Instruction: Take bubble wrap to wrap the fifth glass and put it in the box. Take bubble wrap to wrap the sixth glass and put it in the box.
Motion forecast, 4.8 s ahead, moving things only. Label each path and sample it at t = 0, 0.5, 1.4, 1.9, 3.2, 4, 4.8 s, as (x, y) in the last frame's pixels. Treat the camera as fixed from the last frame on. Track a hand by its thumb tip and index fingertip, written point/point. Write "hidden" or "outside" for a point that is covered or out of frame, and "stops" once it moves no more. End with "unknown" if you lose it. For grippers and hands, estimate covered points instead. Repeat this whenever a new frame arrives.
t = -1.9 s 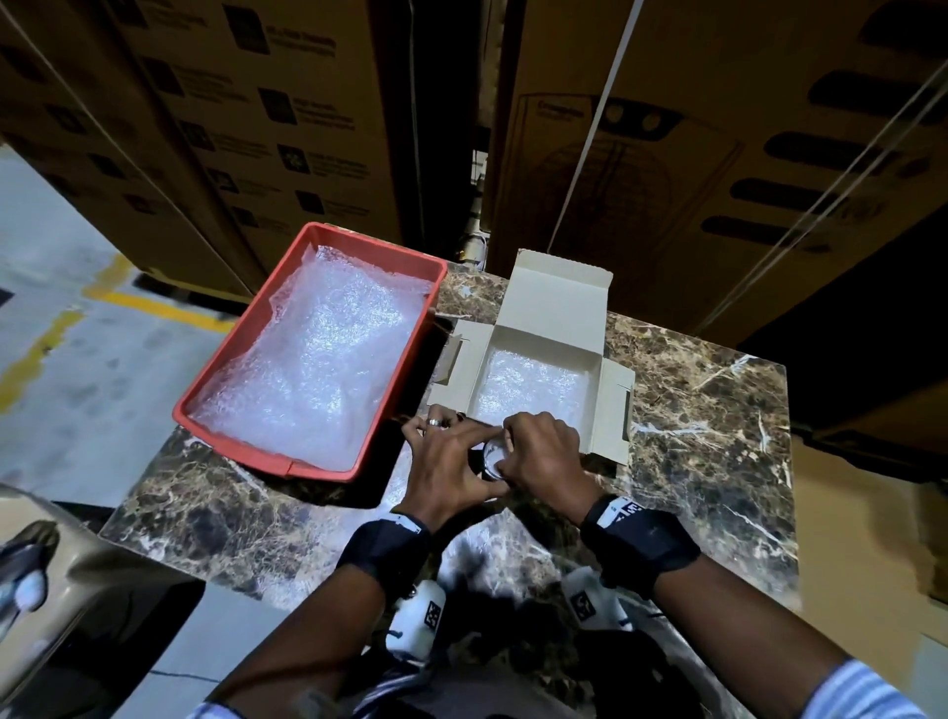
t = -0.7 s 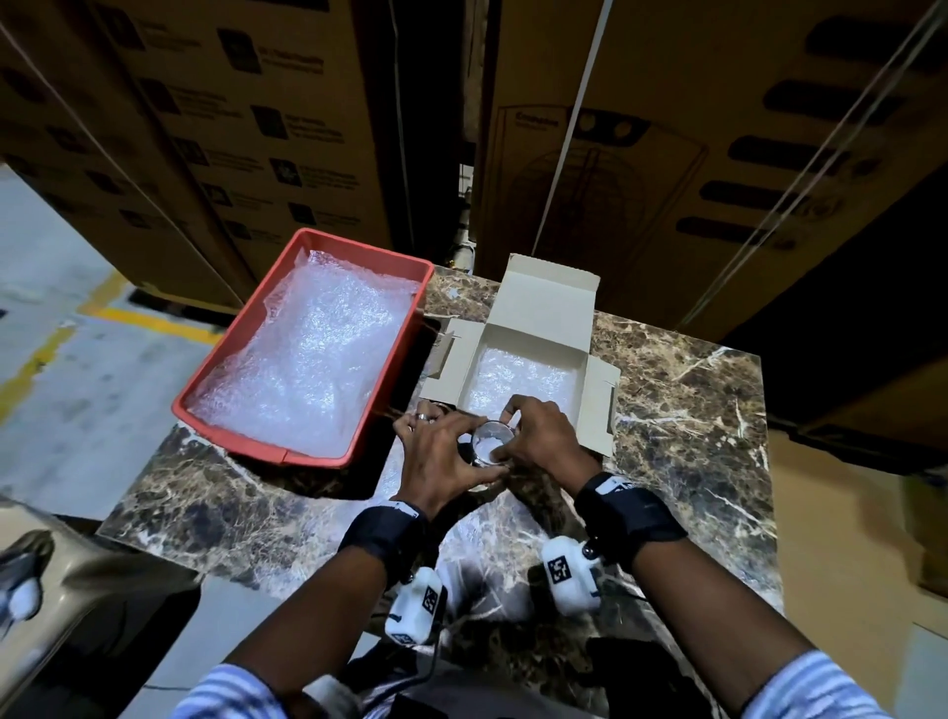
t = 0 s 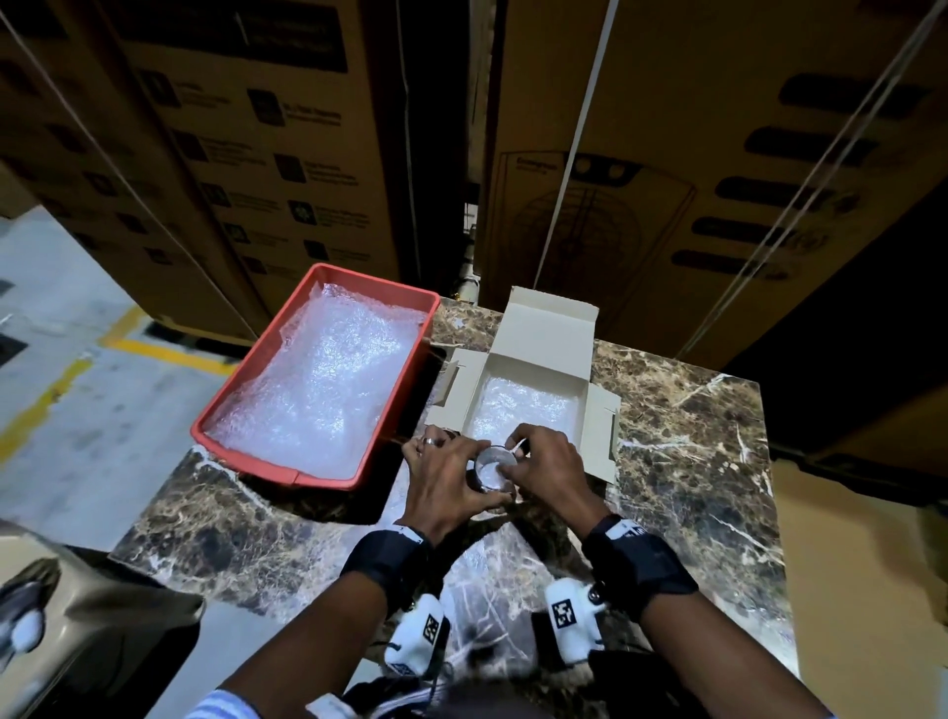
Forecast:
bubble wrap sheet: (320, 379) (320, 379) (320, 379) (307, 390) (309, 403) (432, 384) (631, 543)
left hand: (518, 497)/(494, 454) (414, 397)/(417, 370) (309, 414)/(310, 421) (273, 333)/(285, 347) (277, 370)/(284, 383) (343, 320)/(390, 325) (580, 522)/(602, 473)
right hand: (501, 467)/(507, 447) (463, 409)/(456, 412) (352, 409)/(329, 402) (331, 343)/(323, 354) (327, 415)/(336, 390) (480, 315)/(479, 307) (692, 516)/(726, 503)

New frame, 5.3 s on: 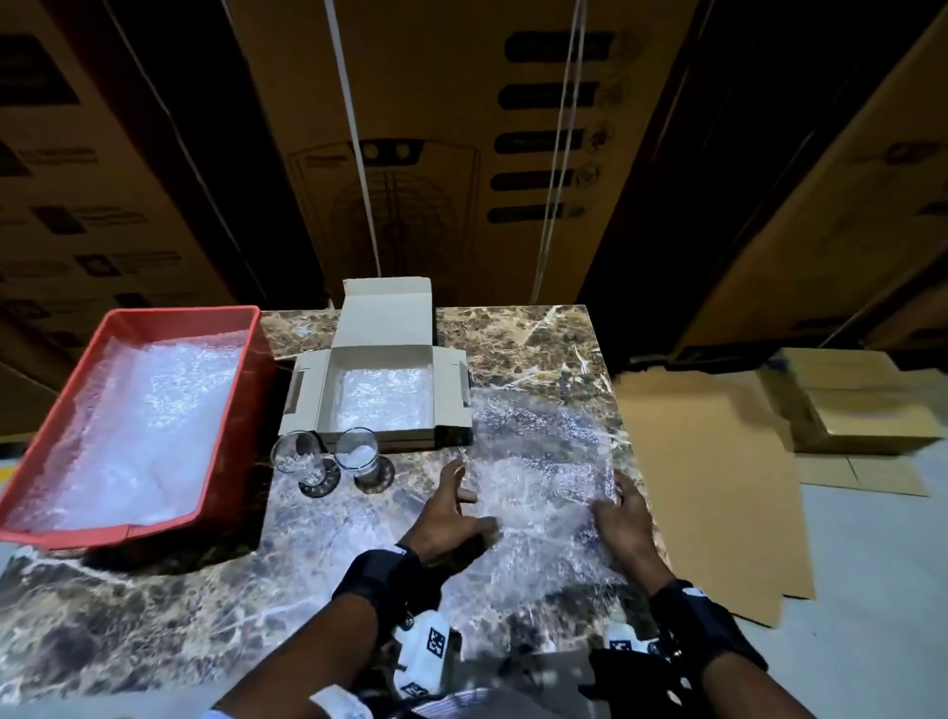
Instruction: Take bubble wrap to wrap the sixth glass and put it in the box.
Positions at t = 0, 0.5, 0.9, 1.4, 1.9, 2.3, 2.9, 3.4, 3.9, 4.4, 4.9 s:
bubble wrap sheet: (538, 497) (556, 507) (558, 508) (563, 475) (571, 465) (572, 464) (562, 455) (565, 461) (575, 457) (567, 451) (563, 455)
left hand: (496, 526)/(470, 467) (498, 631)/(516, 559) (514, 542)/(510, 555) (529, 480)/(525, 474) (531, 510)/(509, 447) (527, 485)/(527, 444) (509, 451)/(511, 416) (522, 460)/(523, 416) (553, 468)/(562, 439) (555, 489)/(562, 444) (547, 496)/(534, 416)
right hand: (602, 505)/(619, 471) (596, 533)/(623, 511) (579, 530)/(602, 512) (583, 565)/(579, 495) (635, 478)/(618, 484) (641, 452)/(647, 485) (620, 438)/(620, 462) (620, 455)/(632, 448) (620, 463)/(625, 444) (571, 461)/(574, 433) (578, 466)/(610, 433)

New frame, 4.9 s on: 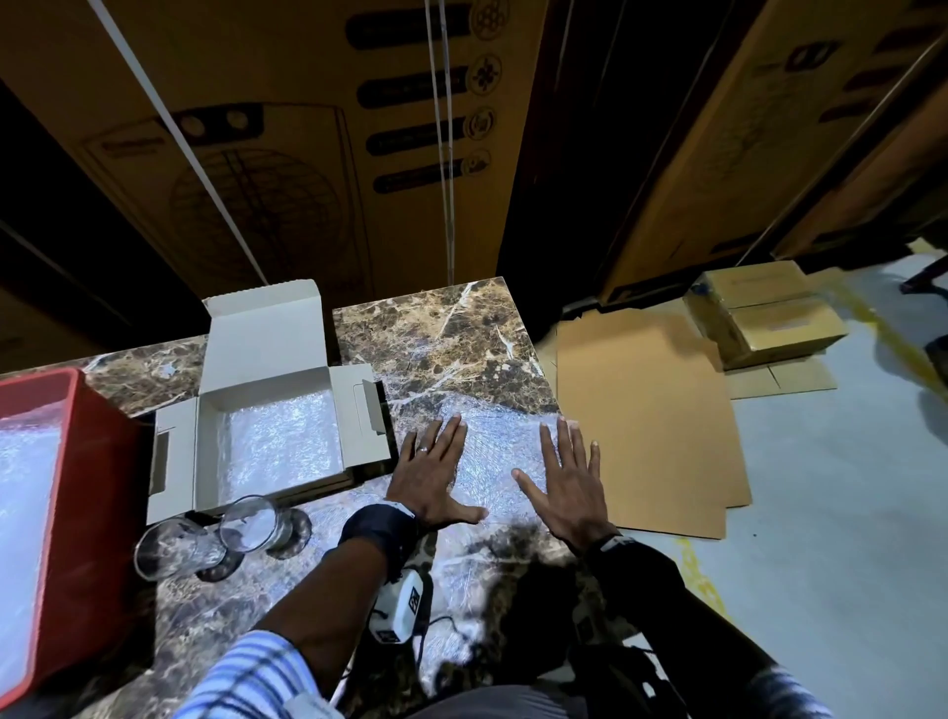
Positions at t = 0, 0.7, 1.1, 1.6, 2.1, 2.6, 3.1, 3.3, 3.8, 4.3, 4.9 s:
bubble wrap sheet: (501, 460) (498, 455) (485, 482) (467, 525) (468, 511) stops
left hand: (488, 513)/(462, 423) (483, 539)/(482, 475) (438, 529)/(442, 528) (416, 559)/(428, 546) (420, 545)/(403, 474) (415, 508)/(399, 469) (409, 510)/(393, 471) (415, 515)/(401, 482) (447, 535)/(454, 492) (434, 553)/(430, 497) (439, 573)/(433, 500)
right hand: (517, 471)/(547, 424) (503, 507)/(506, 508) (498, 539)/(506, 539) (521, 565)/(510, 557) (529, 516)/(523, 500) (520, 479)/(527, 452) (535, 493)/(539, 471) (531, 495)/(538, 470) (478, 521)/(459, 498) (492, 547)/(495, 487) (496, 545)/(495, 524)

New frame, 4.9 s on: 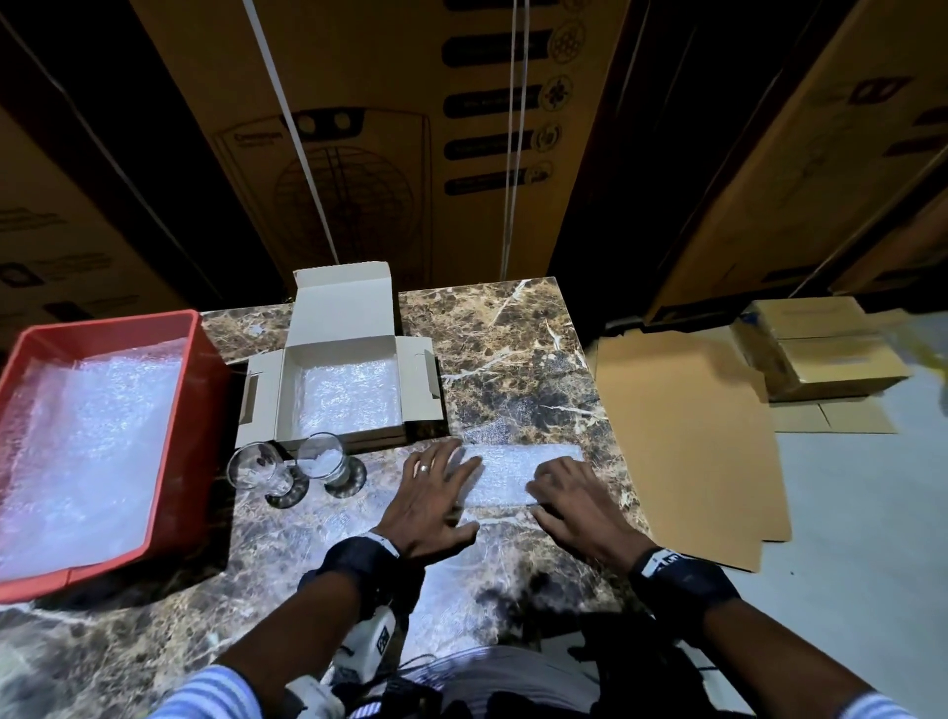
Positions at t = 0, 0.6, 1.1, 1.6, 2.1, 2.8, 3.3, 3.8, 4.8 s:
left hand: (478, 526)/(478, 462) (481, 483)/(475, 487) (453, 458)/(453, 454) (453, 474)/(451, 453) (464, 482)/(467, 477) (483, 491)/(485, 471) (519, 521)/(517, 507) (505, 483)/(499, 480) (497, 489)/(505, 450)
right hand: (532, 509)/(532, 492) (534, 501)/(539, 489) (553, 463)/(549, 467) (545, 462)/(548, 445) (543, 477)/(531, 464) (561, 512)/(561, 505) (529, 528)/(528, 525) (516, 492)/(512, 481) (511, 473)/(525, 486)

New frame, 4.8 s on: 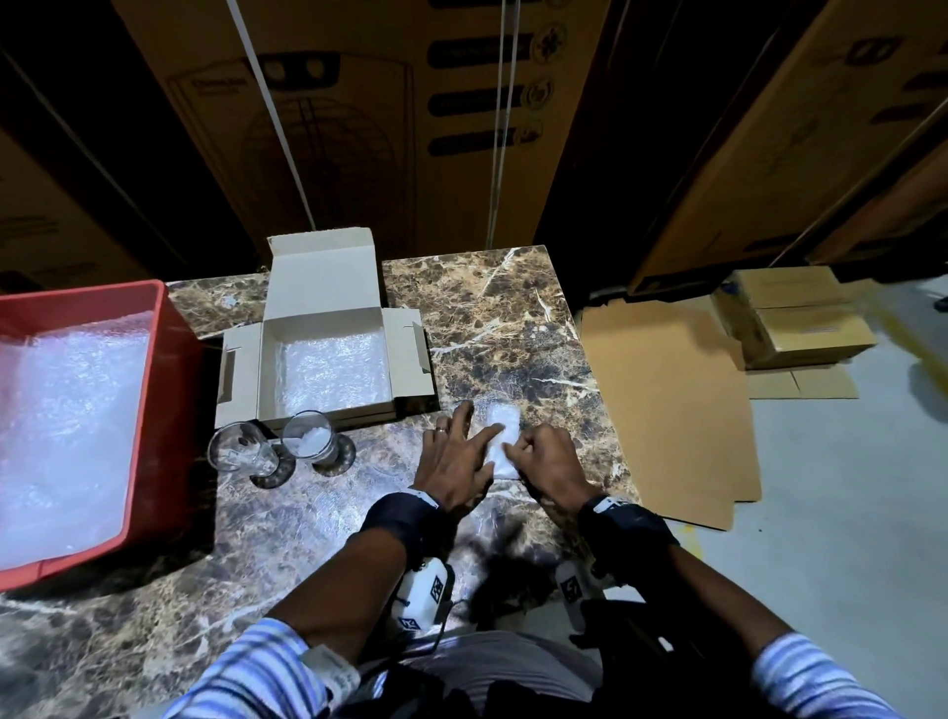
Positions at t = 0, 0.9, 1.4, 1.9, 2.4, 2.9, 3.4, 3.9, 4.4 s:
bubble wrap sheet: (502, 439) (499, 438) (505, 452) (508, 446) (506, 452) (503, 443) (462, 410) (334, 402) (294, 426)
left hand: (490, 463)/(498, 424) (500, 488)/(500, 422) (506, 474)/(499, 464) (499, 442)/(494, 408) (496, 443)/(495, 434) (496, 451)/(497, 435) (453, 410)/(453, 403) (311, 431)/(296, 375) (319, 456)/(296, 423)
right hand: (504, 447)/(518, 460) (511, 461)/(507, 450) (511, 462)/(506, 464) (511, 439)/(513, 437) (509, 434)/(509, 434) (510, 450)/(504, 436) (470, 425)/(463, 391) (340, 407)/(329, 378) (310, 435)/(292, 419)

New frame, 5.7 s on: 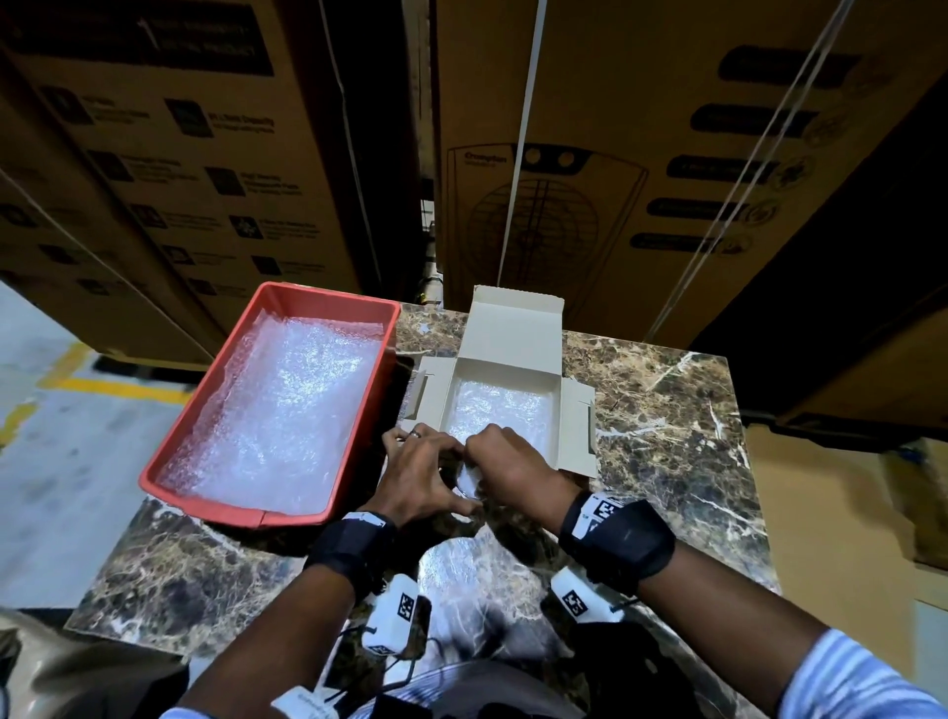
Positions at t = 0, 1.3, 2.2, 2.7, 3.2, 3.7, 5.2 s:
clear drinking glass: (468, 477) (437, 469) (468, 477) (479, 479) (482, 446) (482, 403) (469, 413)
bubble wrap sheet: (468, 477) hidden (469, 479) (479, 476) (485, 437) (484, 396) (470, 405)
left hand: (486, 511)/(464, 473) (457, 502)/(442, 472) (483, 513)/(472, 468) (487, 505)/(477, 457) (487, 425)/(474, 409) (445, 382)/(436, 370) (389, 352)/(399, 342)
right hand: (488, 471)/(478, 462) (452, 474)/(449, 464) (488, 469)/(470, 451) (529, 460)/(509, 447) (475, 463)/(487, 406) (462, 399)/(489, 388) (468, 380)/(491, 372)

